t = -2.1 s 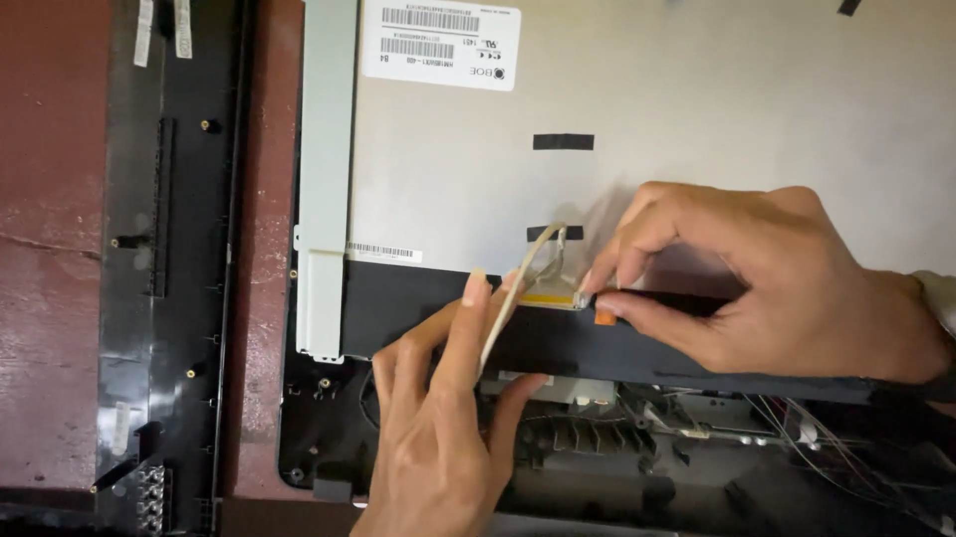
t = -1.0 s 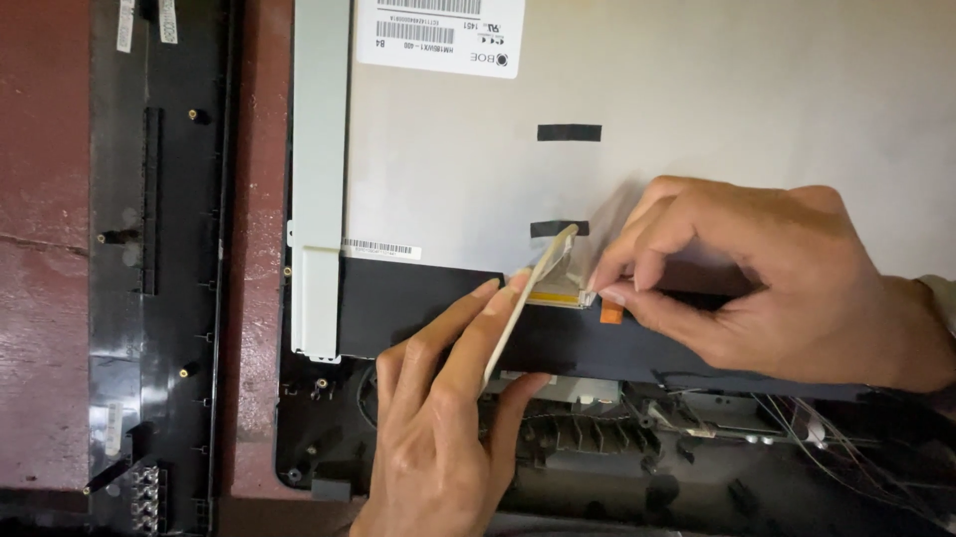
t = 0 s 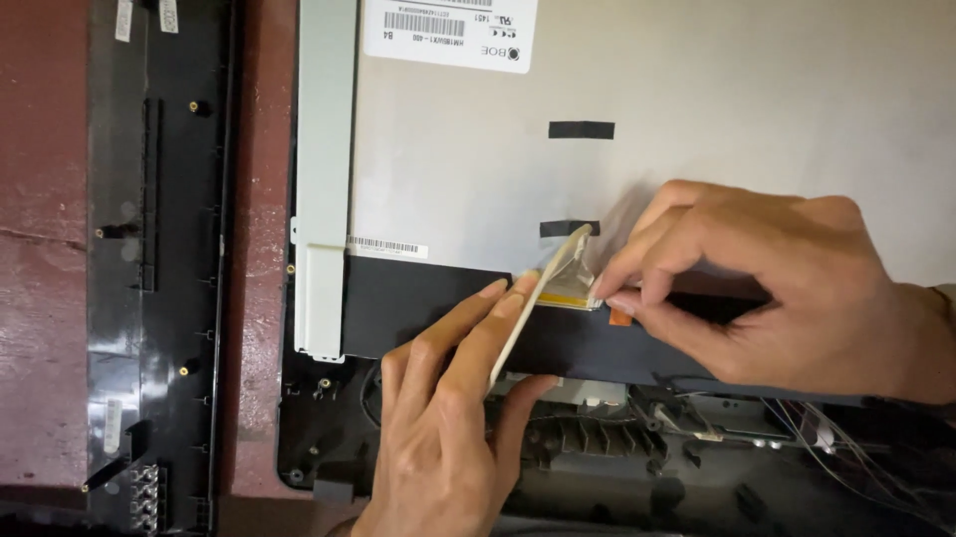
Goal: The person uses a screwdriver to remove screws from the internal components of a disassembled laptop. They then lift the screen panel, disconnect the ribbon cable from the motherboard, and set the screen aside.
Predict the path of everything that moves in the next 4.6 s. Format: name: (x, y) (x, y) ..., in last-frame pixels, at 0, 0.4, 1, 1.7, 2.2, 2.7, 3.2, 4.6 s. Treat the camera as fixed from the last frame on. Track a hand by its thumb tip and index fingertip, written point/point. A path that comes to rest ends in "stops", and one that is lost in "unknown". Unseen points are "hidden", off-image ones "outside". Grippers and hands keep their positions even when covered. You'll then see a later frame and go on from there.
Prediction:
LCD screen panel with metal frame: (699, 137) (699, 137) (699, 137) (699, 137) (699, 137) (699, 137) (709, 166) outside
left hand: (549, 371)/(516, 297) (543, 368)/(513, 298) (548, 371)/(514, 291) (570, 423)/(499, 373) (693, 514)/(608, 315) (242, 391)/(162, 213) (310, 105)/(290, 24) outside
right hand: (602, 307)/(651, 306) (605, 305)/(654, 311) (606, 304)/(675, 317) (635, 279)/(666, 286) (869, 244)/(926, 255) outside outside unknown

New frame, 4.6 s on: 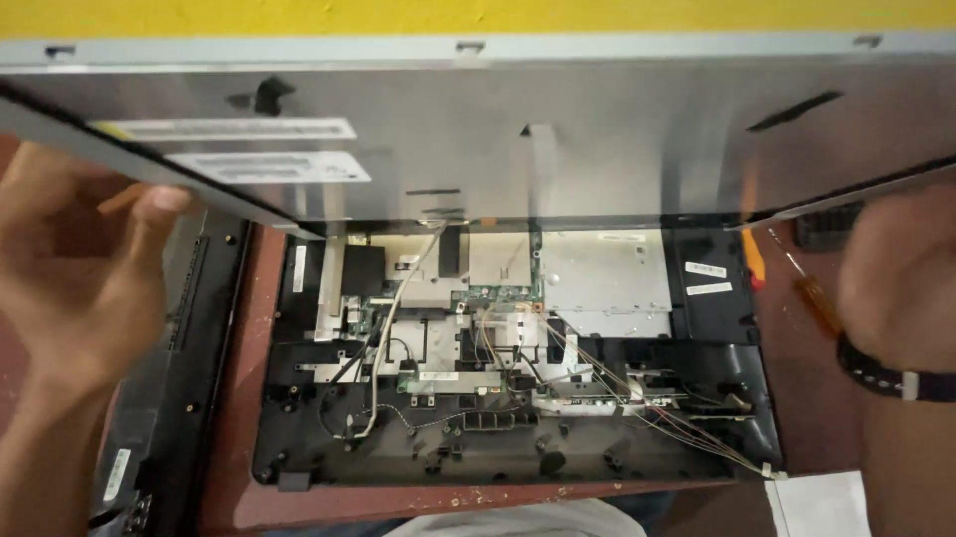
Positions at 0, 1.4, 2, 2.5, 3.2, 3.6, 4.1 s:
LCD screen panel with metal frame: (493, 137) (502, 180) (776, 275) (701, 224) (656, 256) (616, 262) (626, 260)
thin wire bundle with white connector: (650, 406) (650, 406) (650, 406) (750, 387) (761, 382) (756, 366) (755, 374)
left hand: (176, 185)/(140, 204) (849, 80)/(923, 44) (871, 317)/(711, 314) (725, 255)/(625, 216) (714, 282)/(648, 221) (645, 319)/(582, 236) (644, 315)/(594, 237)

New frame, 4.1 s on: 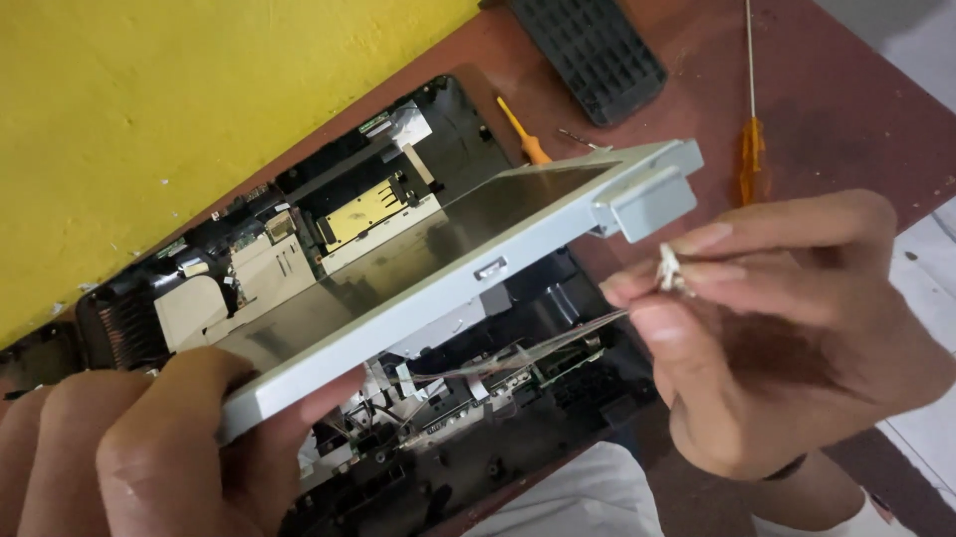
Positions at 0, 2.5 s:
thin wire bundle with white connector: (538, 349) (392, 391)
right hand: (651, 276)/(698, 275) (380, 364)/(401, 339)

